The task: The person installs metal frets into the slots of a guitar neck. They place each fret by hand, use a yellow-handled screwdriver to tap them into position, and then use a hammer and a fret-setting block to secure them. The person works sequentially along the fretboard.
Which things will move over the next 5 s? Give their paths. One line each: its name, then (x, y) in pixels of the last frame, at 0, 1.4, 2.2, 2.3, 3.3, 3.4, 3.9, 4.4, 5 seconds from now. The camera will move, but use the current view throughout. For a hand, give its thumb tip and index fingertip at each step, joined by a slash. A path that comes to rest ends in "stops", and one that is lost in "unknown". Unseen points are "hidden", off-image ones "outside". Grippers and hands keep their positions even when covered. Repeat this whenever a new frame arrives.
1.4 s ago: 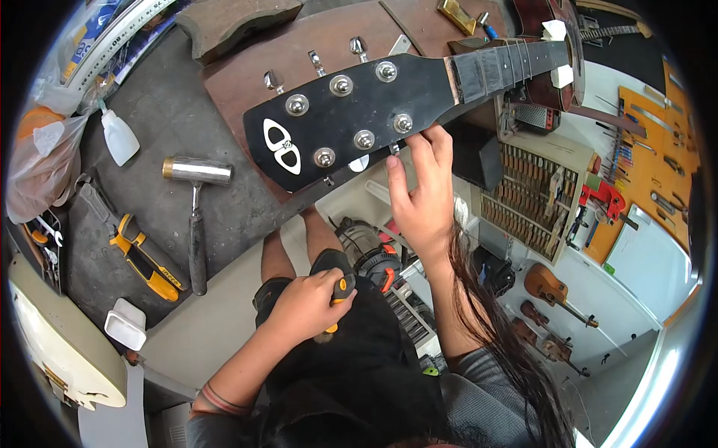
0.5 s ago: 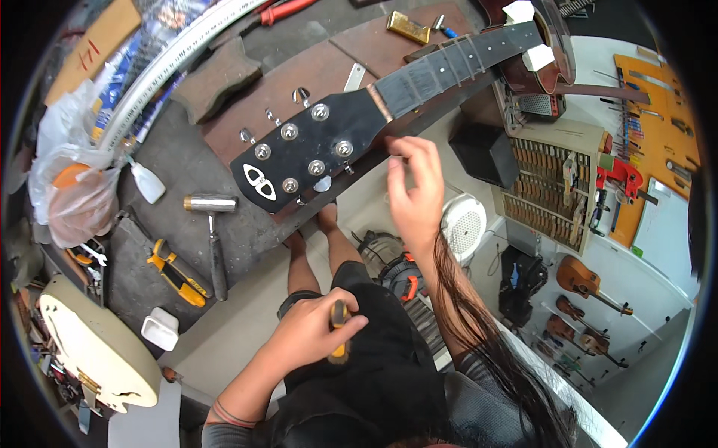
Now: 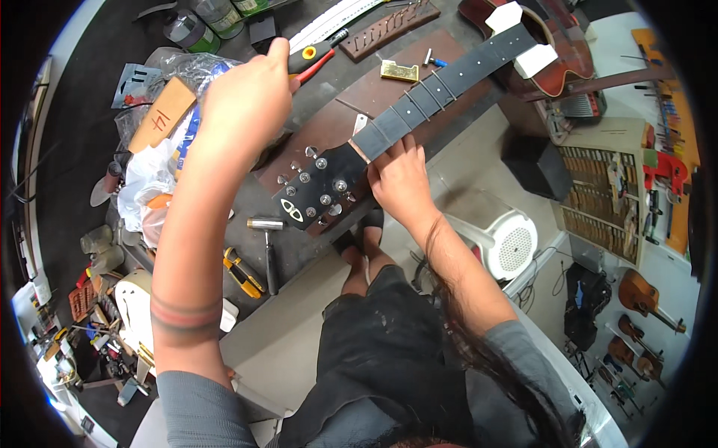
paintbrush with yellow and black handle: (301, 60) (268, 85) stops
thin flat metal blade: (360, 125) (396, 165) (408, 132) (408, 133) (406, 138) (400, 144) (405, 137) (394, 148) (387, 152)
left hand: (282, 83)/(273, 58) (371, 148)/(383, 143) (390, 111)/(398, 111) (390, 111)/(398, 110) (387, 115)/(397, 115) (377, 118)/(389, 118) (387, 111)/(398, 111) (369, 116)/(382, 117) (363, 122)/(378, 119)
right hand: (374, 163)/(373, 154) (403, 178)/(409, 165) (419, 147)/(426, 140) (418, 148)/(425, 141) (416, 151)/(423, 147) (410, 157)/(418, 151) (414, 150)/(422, 145) (405, 162)/(412, 154) (398, 163)/(405, 155)

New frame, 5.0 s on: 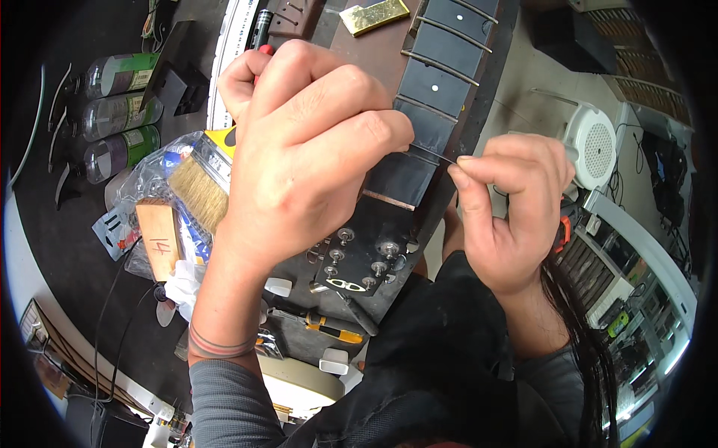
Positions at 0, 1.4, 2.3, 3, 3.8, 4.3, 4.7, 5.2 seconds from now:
thin flat metal blade: (432, 153) (403, 135) (388, 94) (297, 142) (498, 307) (435, 202) (436, 186) hidden
left hand: (370, 135)/(390, 125) (351, 131)/(379, 121) (352, 103)/(372, 92) (347, 142)/(365, 126) (460, 259)/(454, 254) (415, 182)/(403, 187) (417, 191)/(393, 187) (500, 222)/(488, 223)
right hand: (456, 166)/(466, 158) (451, 162)/(458, 152) (450, 134)/(456, 124) (442, 165)/(446, 153) (524, 168)/(522, 156) (611, 98)/(610, 98) unknown

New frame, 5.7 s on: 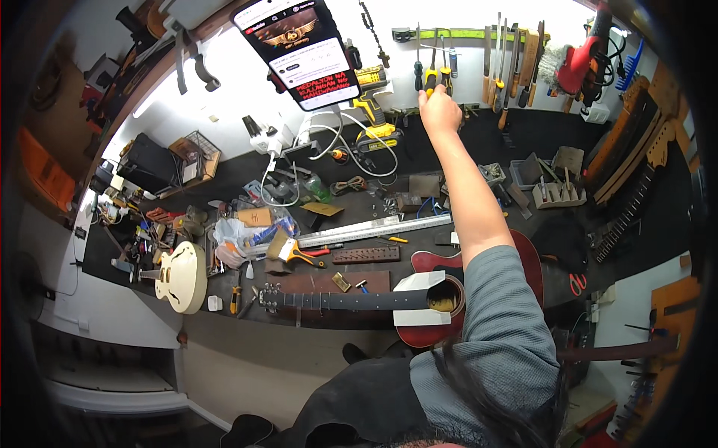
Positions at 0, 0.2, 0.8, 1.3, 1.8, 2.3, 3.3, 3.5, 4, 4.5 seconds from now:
yellow-handled file: (432, 76) (428, 112) (308, 342) (287, 347) (301, 349) stops
left hand: (321, 390)/(320, 387) (328, 400)/(326, 398) (326, 354)/(331, 341) (294, 362)/(296, 346) (304, 364)/(308, 348) stops
right hand: (419, 94)/(434, 98) (417, 131)/(434, 132) (334, 372)/(337, 350) (321, 323)/(307, 313) (326, 325)/(308, 311) stops

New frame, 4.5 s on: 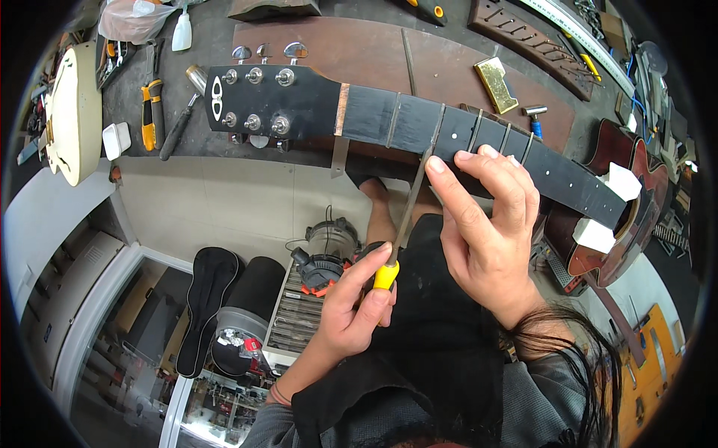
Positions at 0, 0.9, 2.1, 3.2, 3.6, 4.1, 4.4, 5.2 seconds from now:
left hand: (382, 295)/(384, 247) (387, 289)/(387, 238) (391, 286)/(393, 234) (383, 286)/(381, 234) (387, 299)/(387, 253) stops

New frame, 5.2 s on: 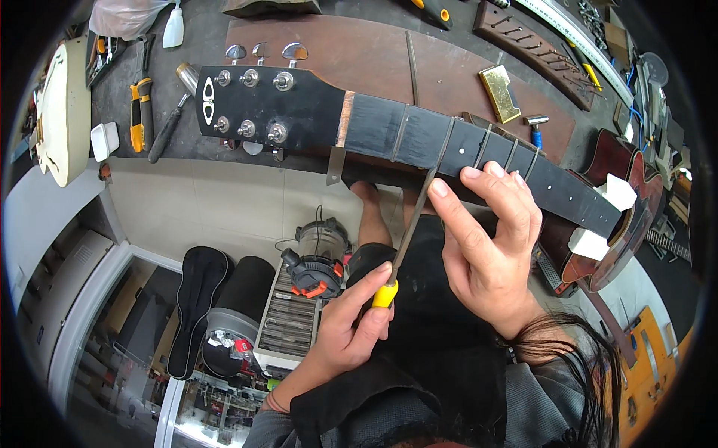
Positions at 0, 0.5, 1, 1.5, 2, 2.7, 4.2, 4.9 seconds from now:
yellow-handled file: (388, 286) (391, 281) (392, 284) (394, 277) (394, 277) (399, 266) (330, 368) (361, 278)
left hand: (382, 314)/(384, 264) (385, 310)/(387, 259) (387, 310)/(389, 261) (389, 304)/(390, 252) (388, 303)/(390, 252) (390, 295)/(393, 240) (346, 387)/(314, 347) (367, 300)/(354, 265)
right hand: (469, 228)/(433, 192) (468, 232)/(433, 195) (468, 232)/(432, 195) (459, 233)/(427, 193) (457, 230)/(428, 195) (454, 229)/(429, 197) (443, 50)/(422, 35) (430, 224)/(399, 182)

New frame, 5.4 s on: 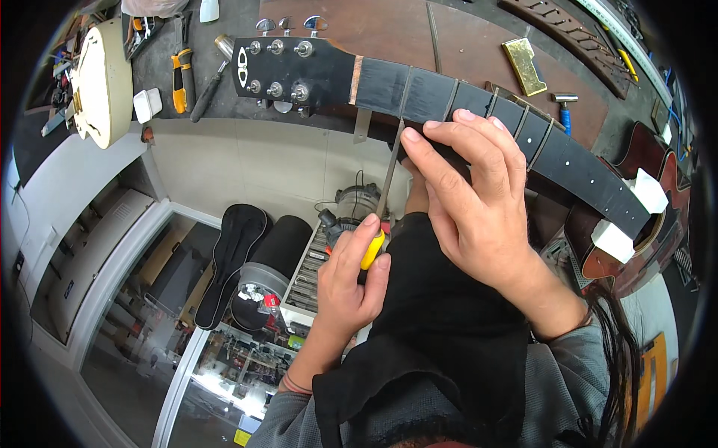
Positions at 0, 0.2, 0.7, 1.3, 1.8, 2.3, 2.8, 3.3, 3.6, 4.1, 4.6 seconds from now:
yellow-handled file: (377, 231) (378, 231) (380, 231) (382, 229) (383, 227) (386, 223) (387, 219) (388, 215) (373, 201) (305, 279) (240, 293)
left hand: (383, 255)/(372, 214) (384, 254)/(372, 215) (387, 256)/(373, 216) (388, 256)/(374, 213) (391, 257)/(374, 212) (394, 254)/(377, 208) (395, 250)/(378, 202) (395, 246)/(380, 196) (379, 237)/(350, 183) (331, 309)/(274, 259) (255, 326)/(239, 271)
right hand: (445, 181)/(408, 139) (446, 182)/(409, 140) (448, 184)/(408, 139) (450, 187)/(408, 139) (448, 189)/(407, 137) (449, 193)/(407, 139) (452, 192)/(408, 139) (449, 191)/(407, 140) (448, 191)/(413, 137) (429, 143)/(425, 52) (436, 218)/(409, 195)

